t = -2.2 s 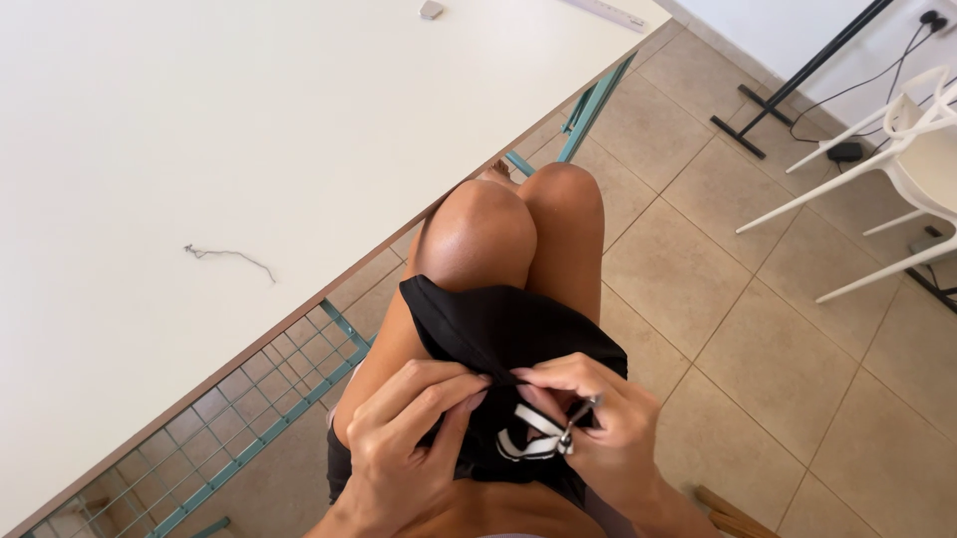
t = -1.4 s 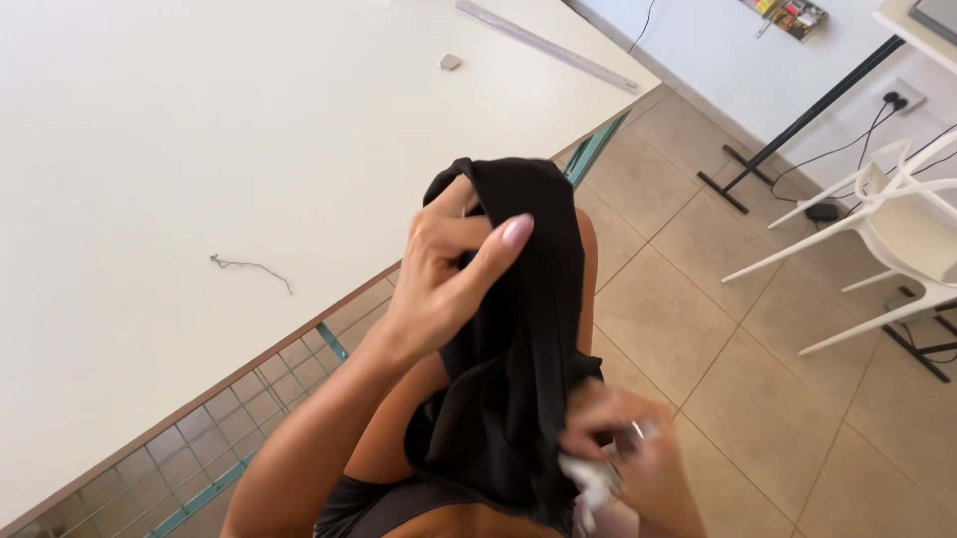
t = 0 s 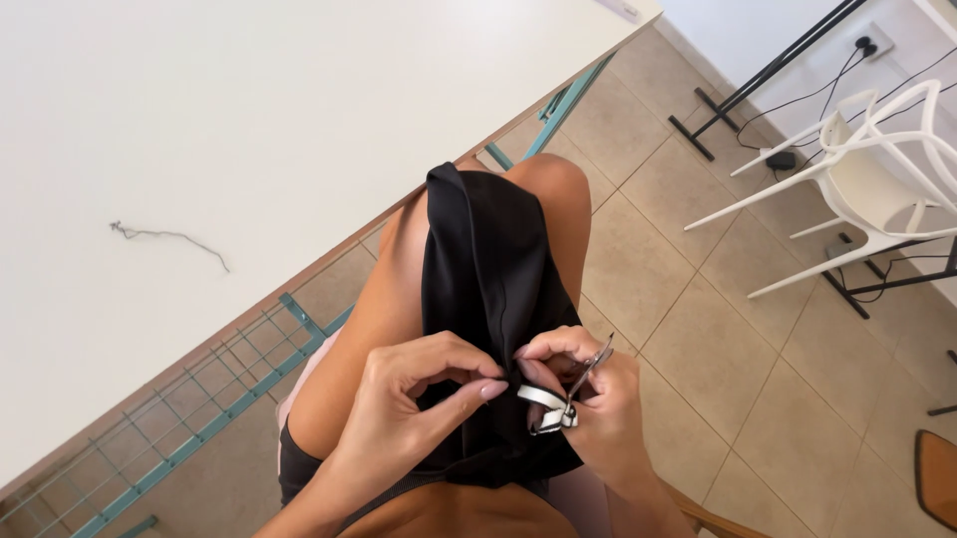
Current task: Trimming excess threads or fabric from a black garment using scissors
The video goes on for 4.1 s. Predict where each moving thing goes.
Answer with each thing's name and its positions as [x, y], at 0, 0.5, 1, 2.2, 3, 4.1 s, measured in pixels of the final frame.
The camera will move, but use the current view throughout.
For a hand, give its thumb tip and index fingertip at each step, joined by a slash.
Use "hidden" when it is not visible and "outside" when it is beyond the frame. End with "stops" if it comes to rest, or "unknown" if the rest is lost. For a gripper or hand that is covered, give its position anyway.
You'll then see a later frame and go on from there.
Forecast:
black garment: [493, 306] [501, 315] [503, 316] [506, 321] [513, 320] [516, 326]
small scissors with striped ribbon: [579, 386] [604, 437] [517, 444] [515, 457] [510, 454] [524, 452]
left hand: [503, 385]/[501, 385] [494, 391]/[496, 400] [482, 395]/[498, 408] [474, 397]/[486, 410] [472, 407]/[488, 415] [482, 422]/[503, 425]
right hand: [523, 363]/[523, 360] [540, 433]/[539, 424] [472, 477]/[481, 455] outside/[447, 521] [460, 519]/[452, 520] [473, 519]/[471, 526]

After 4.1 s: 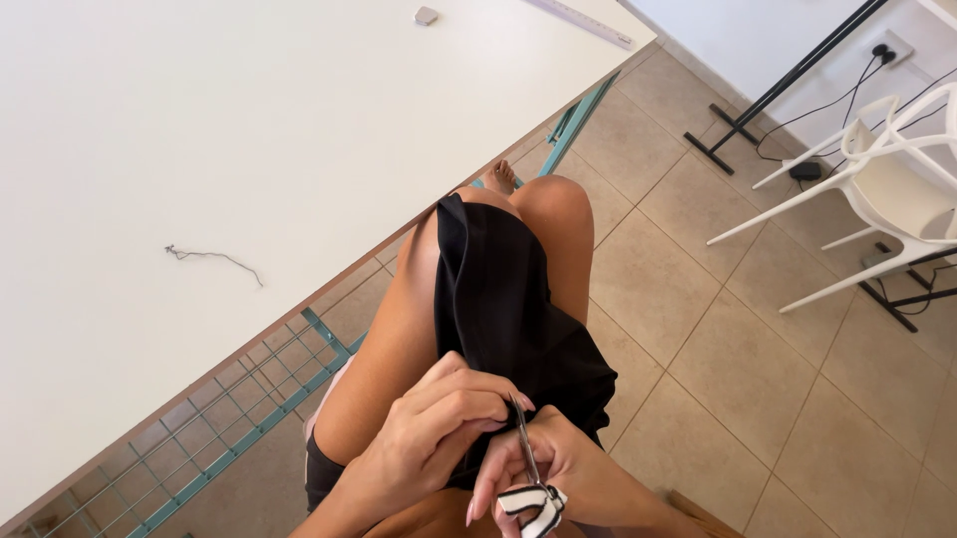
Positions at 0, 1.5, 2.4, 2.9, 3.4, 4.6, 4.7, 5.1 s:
small scissors with striped ribbon: [528, 448] [526, 460] [572, 422] [557, 447] [607, 451] [512, 458] stops
left hand: [482, 412]/[502, 417] [472, 409]/[489, 421] [479, 400]/[493, 409] [485, 402]/[483, 402] [478, 402]/[481, 404] [478, 421]/[496, 414] [477, 422]/[496, 414] [475, 409]/[487, 409]
right hand: [480, 512]/[479, 518] outside/[482, 532] [506, 394]/[505, 392] [502, 390]/[502, 390] [627, 450]/[539, 459] [489, 496]/[478, 500] [478, 496]/[477, 503] outside/[473, 529]

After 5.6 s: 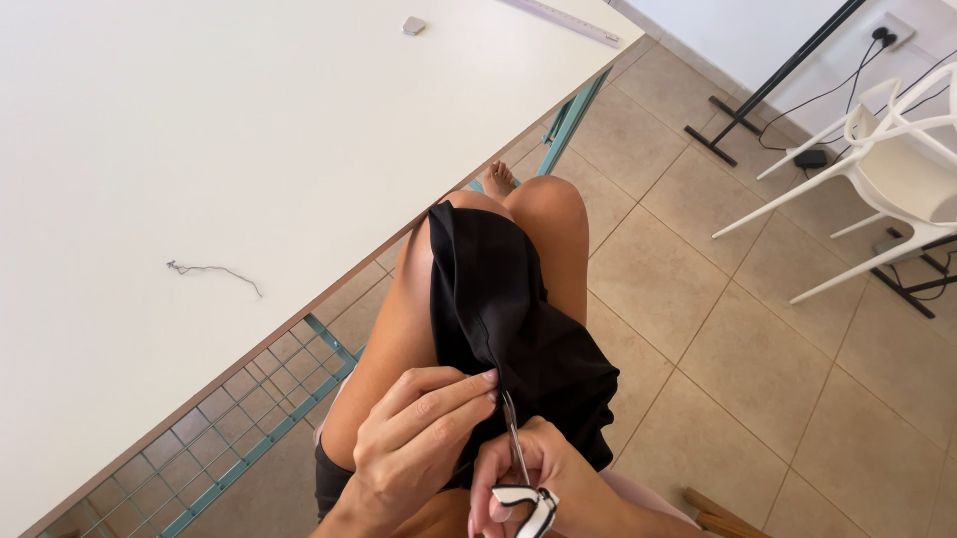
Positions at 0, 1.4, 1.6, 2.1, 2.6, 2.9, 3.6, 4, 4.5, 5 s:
small scissors with striped ribbon: [517, 448] [574, 411] [554, 425] [575, 401] [517, 448] [514, 448] [514, 444] [515, 456] [525, 456] [519, 466]
left hand: [476, 409]/[491, 403] [482, 386]/[490, 387] [501, 405]/[484, 383] [488, 402]/[488, 402] [470, 390]/[485, 404] [471, 394]/[487, 402] [469, 396]/[488, 406] [468, 406]/[487, 411] [479, 432]/[512, 423] [468, 404]/[487, 415]
right hand: [476, 505]/[481, 521] [525, 372]/[522, 376] [511, 383]/[508, 380] [510, 397]/[513, 388] [463, 478]/[487, 454] [461, 477]/[490, 456] [474, 480]/[468, 459] [465, 512]/[471, 480] [468, 501]/[472, 486] [466, 525]/[476, 502]

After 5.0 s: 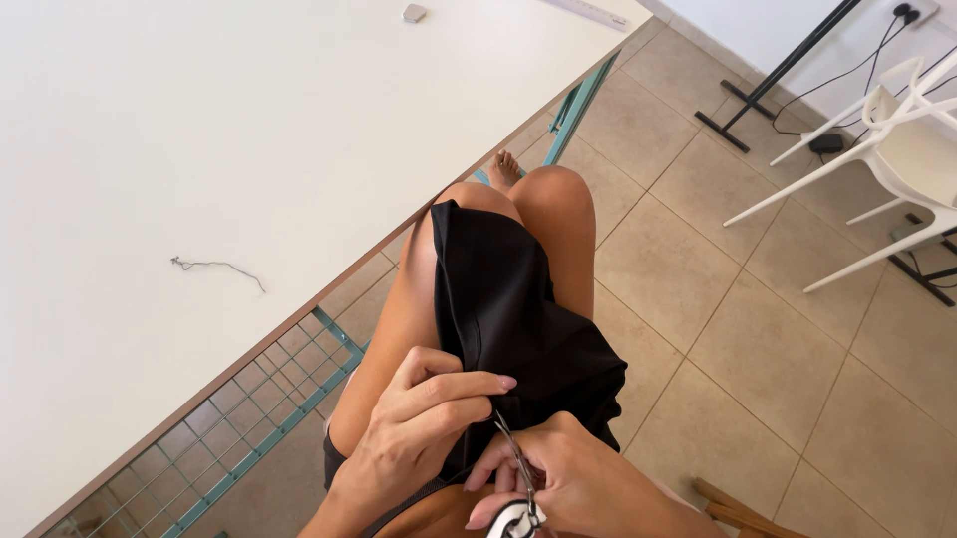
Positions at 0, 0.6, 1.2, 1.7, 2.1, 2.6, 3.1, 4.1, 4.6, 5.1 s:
small scissors with striped ribbon: [522, 463] [528, 465] [586, 430] [566, 433] [571, 442] [574, 398] [523, 449] [519, 457] [525, 458] [546, 451]
left hand: [468, 402]/[488, 413] [471, 420]/[498, 422] [485, 400]/[498, 418] [496, 418]/[487, 393] [489, 410]/[487, 410] [490, 404]/[488, 410] [480, 394]/[486, 410] [471, 400]/[485, 409] [475, 409]/[496, 415] [470, 402]/[484, 411]
right hand: [468, 522]/[478, 499] [474, 515]/[481, 503] [515, 411]/[523, 389] [520, 379]/[511, 383] [529, 381]/[515, 392] [517, 384]/[522, 388] [474, 491]/[513, 474] [471, 523]/[492, 494] [471, 519]/[490, 504] [499, 491]/[494, 475]

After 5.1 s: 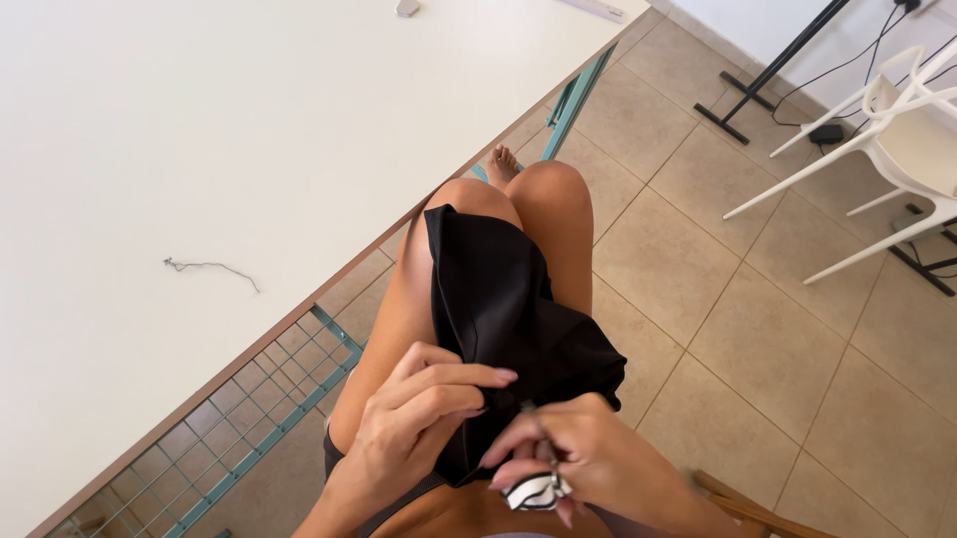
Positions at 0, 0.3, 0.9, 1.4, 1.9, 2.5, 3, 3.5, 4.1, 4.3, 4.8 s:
small scissors with striped ribbon: [544, 448] [567, 415] [541, 454] [560, 406] [517, 450] [518, 449] [519, 448] [514, 442] [573, 421] [587, 418] [579, 419]
left hand: [466, 400]/[480, 409] [478, 396]/[488, 402] [481, 397]/[478, 398] [488, 406]/[484, 412] [472, 389]/[479, 410] [476, 401]/[485, 411] [482, 400]/[486, 410] [466, 399]/[483, 410] [491, 400]/[492, 403] [478, 398]/[482, 400] [480, 405]/[485, 407]
right hand: [497, 488]/[492, 473] [503, 395]/[496, 388] [506, 394]/[497, 391] [500, 387]/[499, 385] [475, 477]/[513, 466] [485, 473]/[519, 458] [489, 468]/[527, 458] [478, 463]/[473, 483] [509, 395]/[508, 392] [525, 381]/[524, 384] [514, 387]/[514, 393]

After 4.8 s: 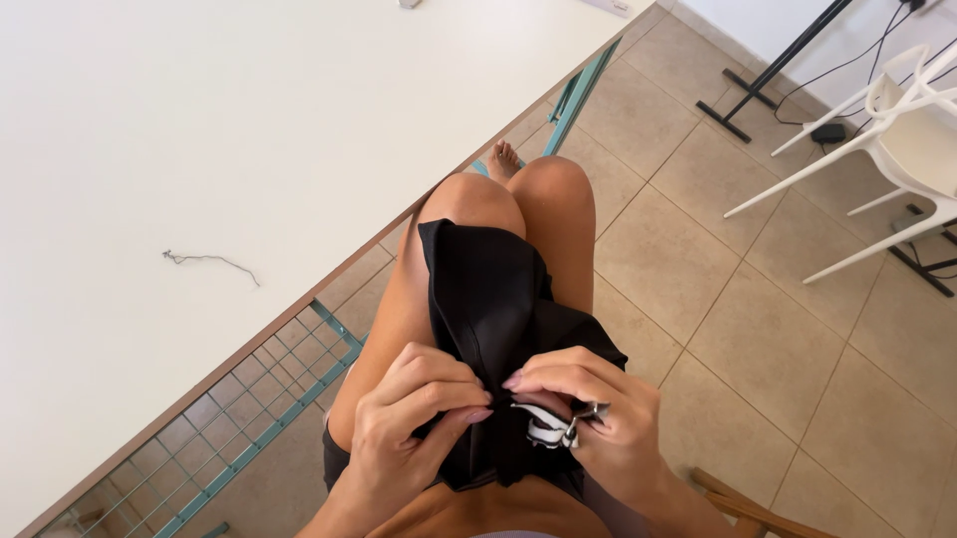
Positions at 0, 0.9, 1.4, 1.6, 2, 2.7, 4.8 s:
small scissors with striped ribbon: [582, 417] [521, 445] [537, 446] [517, 450] [517, 445] [567, 434] hidden
left hand: [482, 402]/[487, 404] [474, 390]/[485, 405] [455, 385]/[465, 395] [467, 387]/[478, 402] [466, 389]/[484, 404] [472, 396]/[483, 405] unknown
right hand: [516, 384]/[516, 390] [479, 482]/[494, 461] [488, 495]/[498, 470] [472, 507]/[487, 483] [501, 491]/[485, 479] [506, 450]/[503, 441] unknown

